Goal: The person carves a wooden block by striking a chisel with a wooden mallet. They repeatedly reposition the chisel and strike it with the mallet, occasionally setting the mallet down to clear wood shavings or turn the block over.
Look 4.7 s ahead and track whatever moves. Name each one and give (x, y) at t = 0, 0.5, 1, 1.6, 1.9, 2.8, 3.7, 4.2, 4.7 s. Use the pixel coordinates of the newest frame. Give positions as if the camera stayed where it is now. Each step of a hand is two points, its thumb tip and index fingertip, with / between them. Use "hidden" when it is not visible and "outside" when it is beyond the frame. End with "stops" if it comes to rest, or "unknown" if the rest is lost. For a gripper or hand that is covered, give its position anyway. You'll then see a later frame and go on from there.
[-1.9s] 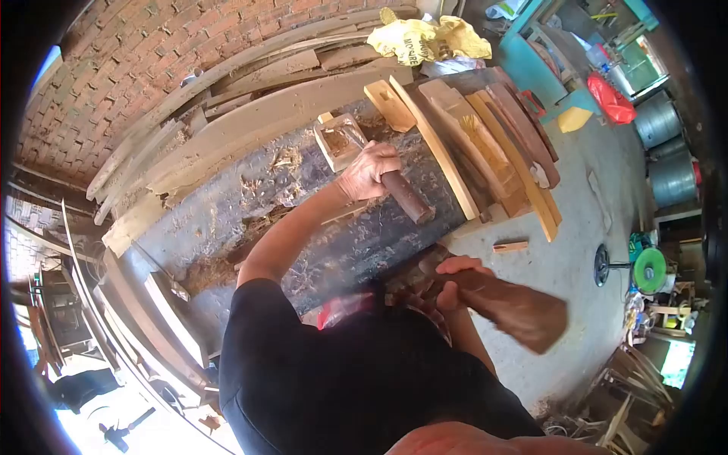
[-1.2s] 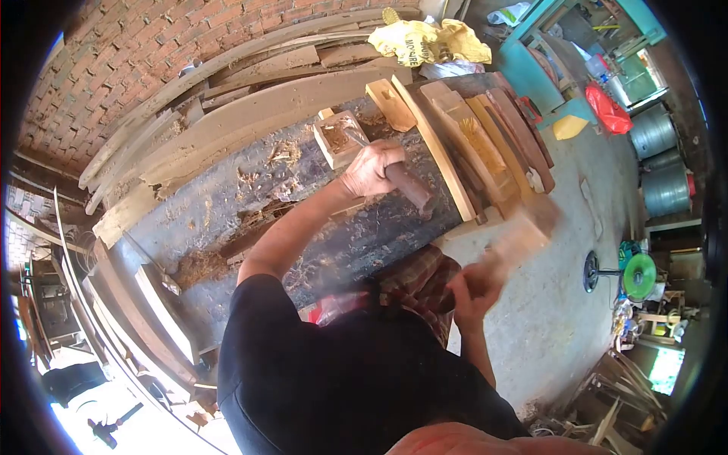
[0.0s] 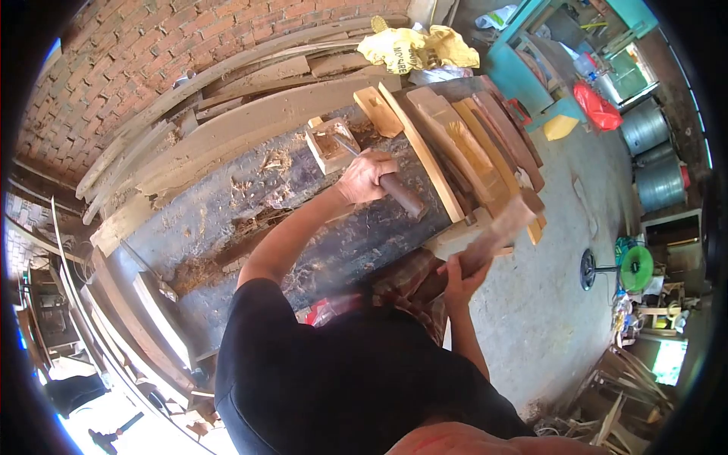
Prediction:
chisel with brown wooden handle: (383, 179) (374, 179) (377, 177) (390, 177) (387, 186) (387, 185) (369, 181) (381, 173) (378, 139)
club-shaped wooden mallet: (482, 248) (516, 308) (423, 233) (496, 245) (440, 236) (469, 241) (495, 255) (443, 246) (503, 256)
left hand: (390, 183)/(392, 175) (386, 188)/(382, 174) (384, 186)/(386, 177) (398, 185)/(396, 172) (398, 193)/(398, 179) (408, 194)/(395, 180) (374, 189)/(376, 178) (388, 179)/(389, 170) (392, 145)/(384, 136)
right hand: (448, 256)/(477, 243) (454, 286)/(469, 265) (403, 267)/(416, 252) (457, 269)/(477, 249) (419, 263)/(431, 252) (438, 264)/(457, 248) (427, 268)/(442, 244) (421, 272)/(443, 256) (469, 284)/(496, 264)

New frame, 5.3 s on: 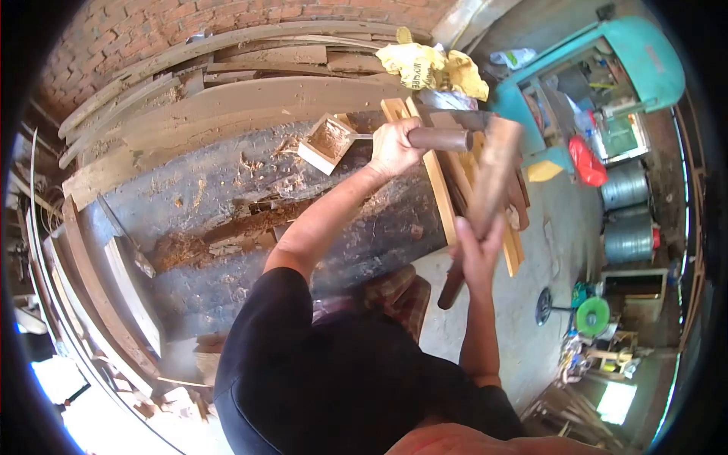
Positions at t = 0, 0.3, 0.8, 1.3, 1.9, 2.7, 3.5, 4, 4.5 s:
chisel with brown wooden handle: (412, 138) (404, 125) (395, 105) (325, 122) (337, 147) (439, 127) (433, 114) stops
club-shaped wooden mallet: (485, 205) (463, 188) (471, 262) (465, 301) (511, 252) (534, 200) (531, 167) (512, 155) (513, 137)
small hollowed square wooden block: (326, 143) (326, 143) (326, 143) (347, 151) (360, 144) stops
left hand: (427, 146)/(418, 137) (427, 133)/(418, 126) (424, 101)/(411, 98) (343, 125)/(319, 125) (353, 145)/(333, 150) (446, 131)/(442, 120) (443, 118)/(437, 106) (448, 106)/(436, 104) (444, 100)/(431, 102)
right hand: (461, 222)/(479, 209) (454, 215)/(479, 197) (450, 278)/(465, 272) (448, 315)/(457, 311) (504, 268)/(506, 261) (528, 226)/(530, 212) (524, 195)/(527, 179) (512, 175)/(509, 155) (514, 160)/(512, 135)

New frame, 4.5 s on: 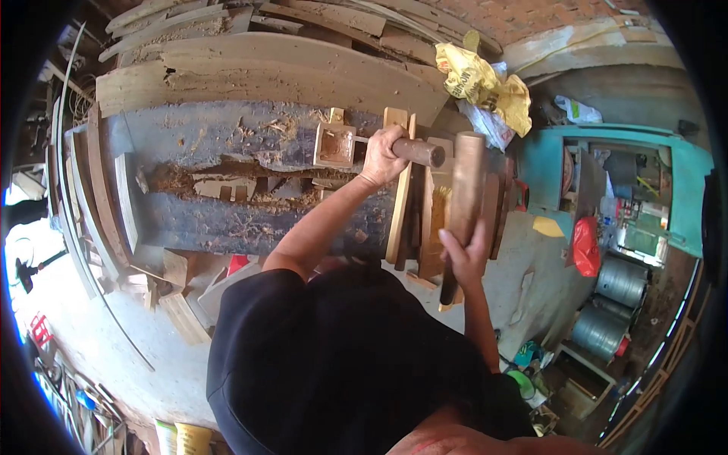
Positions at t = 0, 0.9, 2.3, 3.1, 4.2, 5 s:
club-shaped wooden mallet: (462, 212) (539, 217) (512, 218) (506, 213) (556, 215) (472, 199)
left hand: (418, 144)/(404, 142) (413, 149)/(408, 142) (414, 155)/(409, 148) (411, 160)/(412, 150) (412, 151)/(413, 139) (414, 138)/(409, 130)
right hand: (446, 234)/(464, 208) (486, 226)/(496, 212) (481, 237)/(506, 217) (475, 230)/(495, 215) (505, 228)/(536, 202) (456, 210)/(471, 198)

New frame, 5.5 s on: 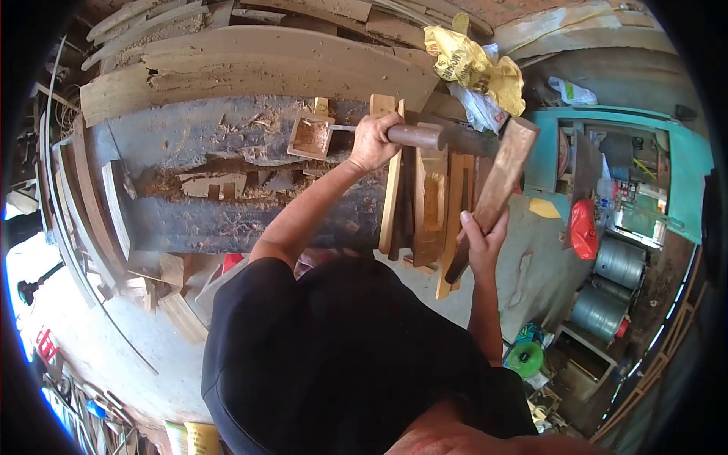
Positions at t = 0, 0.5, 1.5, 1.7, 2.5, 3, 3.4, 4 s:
club-shaped wooden mallet: (494, 196) (542, 231) (476, 212) (473, 210) (455, 194) (524, 204) (483, 207) (464, 220)
right hand: (467, 214)/(487, 197) (490, 227)/(513, 207) (448, 235)/(475, 211) (446, 237)/(472, 212) (433, 216)/(451, 197) (478, 212)/(497, 196) (455, 222)/(478, 203) (436, 242)/(459, 221)

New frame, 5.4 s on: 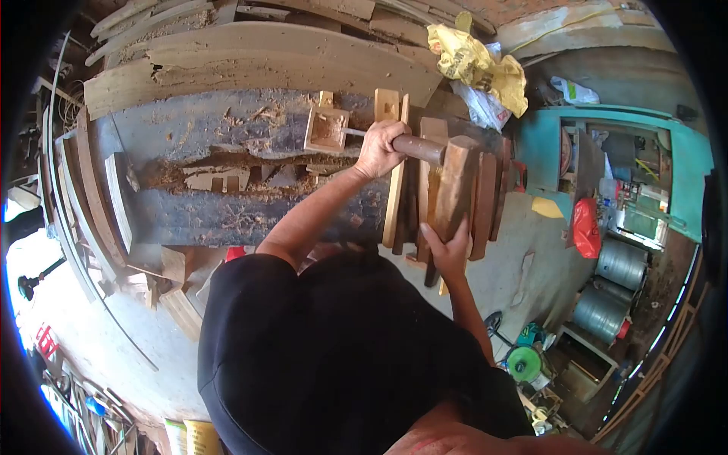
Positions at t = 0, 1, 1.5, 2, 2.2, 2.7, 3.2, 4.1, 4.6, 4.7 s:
chisel with brown wooden handle: (396, 142) (392, 131) (389, 123) (392, 129) (389, 126) (391, 139) (385, 128) (390, 145) (384, 146) (383, 146)
club-shaped wooden mallet: (450, 205) (486, 207) (485, 178) (548, 233) (448, 189) (479, 203) (445, 188) (518, 195) (533, 221) (531, 224)
left hand: (408, 152)/(407, 140) (402, 137)/(399, 125) (405, 128)/(397, 117) (407, 134)/(400, 123) (404, 129)/(397, 117) (400, 142)/(397, 130) (398, 134)/(393, 124) (400, 148)/(399, 137) stops
right hand: (435, 228)/(455, 214) (447, 232)/(470, 214) (450, 202)/(471, 184) (485, 211)/(514, 189) (427, 205)/(450, 192) (442, 226)/(466, 208) (437, 216)/(459, 198) (471, 214)/(498, 193) (461, 222)/(500, 195) (466, 229)/(508, 200)

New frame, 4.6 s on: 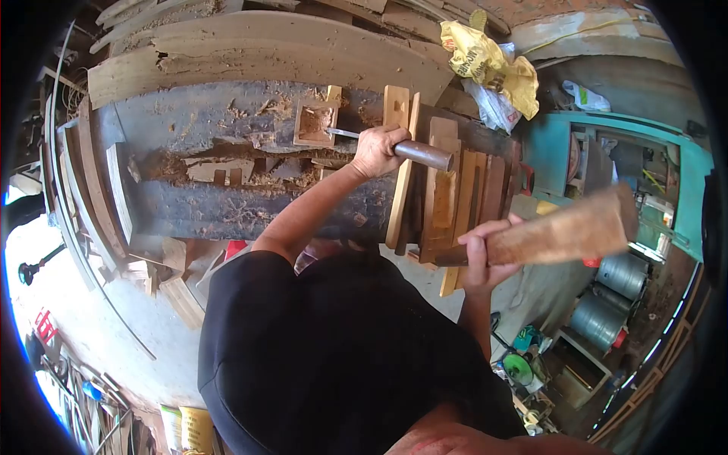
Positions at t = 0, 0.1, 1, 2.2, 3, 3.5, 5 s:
chisel with brown wooden handle: (392, 147) (391, 146) (387, 135) (303, 110) (308, 127) (386, 188) (347, 191)
club-shaped wooden mallet: (541, 238) (539, 242) (476, 194) (451, 220) (453, 244) (451, 273) (365, 263)
small hollowed square wooden block: (316, 123) (316, 123) (316, 123) (318, 129) (338, 125) stops
left hand: (404, 152)/(404, 141) (404, 151)/(404, 140) (398, 141)/(395, 128) (315, 119)/(305, 103) (325, 131)/(309, 128) (389, 191)/(400, 183) (357, 204)/(364, 198)
right hand: (467, 234)/(510, 208) (473, 243)/(517, 215) (439, 231)/(464, 209) (425, 242)/(443, 228) (425, 264)/(444, 252) (429, 290)/(445, 279) (346, 265)/(360, 264)

